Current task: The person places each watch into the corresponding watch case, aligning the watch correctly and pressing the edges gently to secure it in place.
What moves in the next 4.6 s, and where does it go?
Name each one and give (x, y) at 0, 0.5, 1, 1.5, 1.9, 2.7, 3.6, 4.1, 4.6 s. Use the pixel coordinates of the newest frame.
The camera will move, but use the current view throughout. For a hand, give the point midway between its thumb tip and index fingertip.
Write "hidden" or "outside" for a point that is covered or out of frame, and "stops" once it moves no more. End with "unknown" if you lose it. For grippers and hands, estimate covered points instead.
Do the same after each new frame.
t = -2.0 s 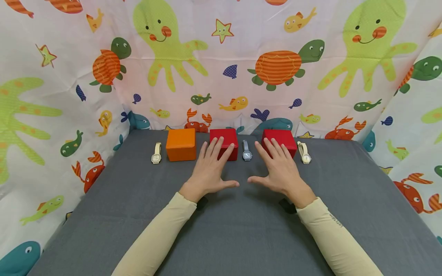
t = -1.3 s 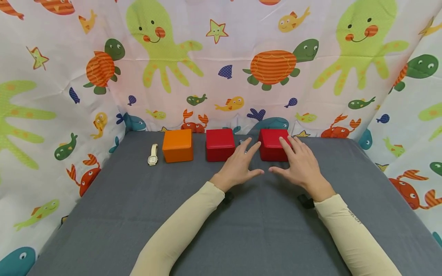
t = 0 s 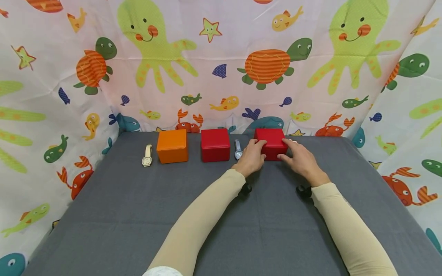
red watch case: (271, 144) (271, 144) (271, 144) (272, 145) (272, 150) (272, 160) stops
left hand: (267, 148) (266, 146) (264, 145) (265, 146) (265, 151) (264, 162) (261, 163) stops
right hand: (281, 148) (282, 146) (282, 147) (283, 147) (283, 153) (284, 165) (280, 163) stops

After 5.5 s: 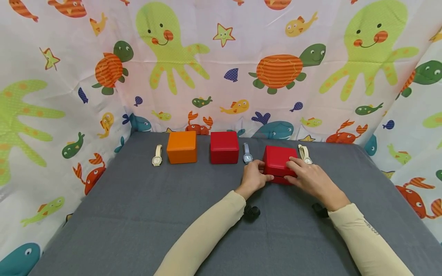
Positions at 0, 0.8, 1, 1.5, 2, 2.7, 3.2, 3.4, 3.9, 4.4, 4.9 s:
red watch case: (280, 164) (281, 164) (280, 164) (280, 161) (280, 158) (280, 158) (283, 154) stops
left hand: (270, 170) (269, 170) (269, 170) (269, 170) (269, 170) (270, 167) (279, 164) (280, 164) (282, 165) (282, 165) (282, 162)
right hand: (286, 173) (290, 165) (289, 158) (290, 143) (291, 135) (305, 132) (310, 150) (309, 153) (309, 158) stops

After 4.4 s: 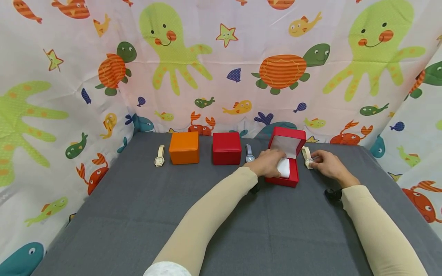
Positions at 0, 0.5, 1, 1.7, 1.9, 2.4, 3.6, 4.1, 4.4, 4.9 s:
white watch cushion: (284, 167) (285, 163) (283, 163) (281, 172) (279, 173) (278, 173) (277, 164) (274, 162) (275, 164) (277, 169)
gold watch with round face: (308, 159) (309, 157) (305, 158) (292, 163) (287, 165) (287, 170) (286, 156) (278, 159) (278, 166) (285, 165)
left hand: (285, 166) (286, 162) (282, 163) (281, 170) (279, 172) (278, 171) (275, 164) (271, 161) (271, 163) (273, 168)
right hand: (310, 161) (310, 159) (307, 157) (296, 161) (292, 163) (289, 167) (285, 167) (284, 165) (283, 168) (285, 170)

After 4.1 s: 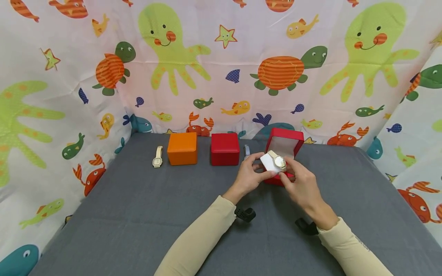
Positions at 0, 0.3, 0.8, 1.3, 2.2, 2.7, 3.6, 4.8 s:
white watch cushion: (272, 163) (273, 165) (275, 170) (276, 172) (278, 173) stops
gold watch with round face: (278, 161) (280, 167) (282, 173) (283, 175) (283, 174) (281, 176) (280, 173) (280, 172)
left hand: (270, 162) (269, 163) (271, 168) (272, 170) (276, 172) stops
right hand: (282, 166) (281, 169) (283, 171) (283, 174) stops

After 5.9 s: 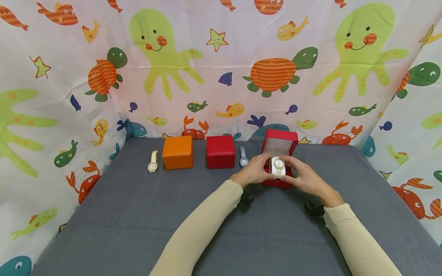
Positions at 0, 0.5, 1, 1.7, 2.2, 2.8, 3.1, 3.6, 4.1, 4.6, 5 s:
red watch case: (279, 154) (279, 154) (279, 154) (278, 158) (278, 159) (278, 164) (277, 165) (277, 166) (277, 167) (280, 166) (284, 158)
left hand: (277, 166) (277, 169) (276, 168) (267, 171) (267, 171) (267, 170) (267, 170) (266, 171) (265, 168) (268, 165) (274, 158)
right hand: (280, 168) (279, 168) (281, 166) (288, 137) (288, 139) (288, 156) (287, 170) (285, 176) (289, 170) (292, 166) (298, 158)

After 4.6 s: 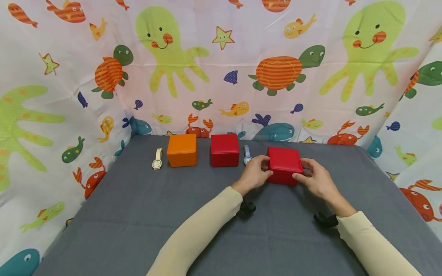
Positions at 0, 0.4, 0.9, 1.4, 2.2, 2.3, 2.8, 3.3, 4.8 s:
red watch case: (285, 166) (289, 158) (292, 152) stops
red watch case: (225, 150) (225, 150) (225, 150) (225, 150) (225, 150) (225, 150) (225, 150) (224, 150) (223, 162)
left hand: (272, 164) (279, 157) (282, 151) (282, 151) (245, 161) (238, 160) (219, 152) (217, 151) (215, 167)
right hand: (297, 166) (303, 158) (305, 151) (307, 149) (279, 157) (272, 158) (247, 154) (239, 151) (235, 167)

